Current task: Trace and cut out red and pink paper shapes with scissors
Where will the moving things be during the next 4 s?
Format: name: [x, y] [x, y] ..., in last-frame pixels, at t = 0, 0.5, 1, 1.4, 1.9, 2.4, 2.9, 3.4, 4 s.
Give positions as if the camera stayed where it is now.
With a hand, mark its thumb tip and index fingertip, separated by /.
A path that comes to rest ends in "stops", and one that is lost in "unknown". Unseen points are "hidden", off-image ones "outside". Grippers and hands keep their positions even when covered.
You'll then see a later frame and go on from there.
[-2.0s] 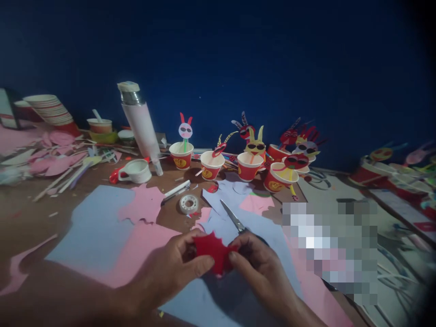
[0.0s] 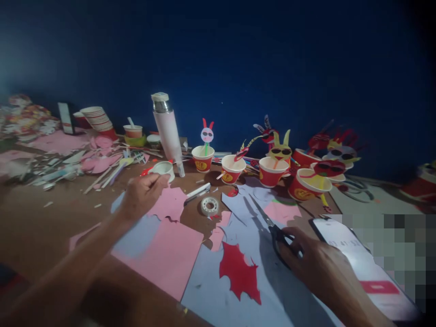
white marker pen: [198, 192] [198, 191] [191, 186] [180, 183] [199, 199] [198, 207] [202, 216] [208, 222] [208, 222]
right hand: [282, 243]/[282, 236] [284, 241]/[282, 234] [285, 242]/[284, 236] [280, 247]/[281, 242] [276, 245]/[276, 240] [284, 239]/[279, 231] [283, 244]/[281, 233] [282, 242]/[281, 236] [333, 241]/[325, 226]

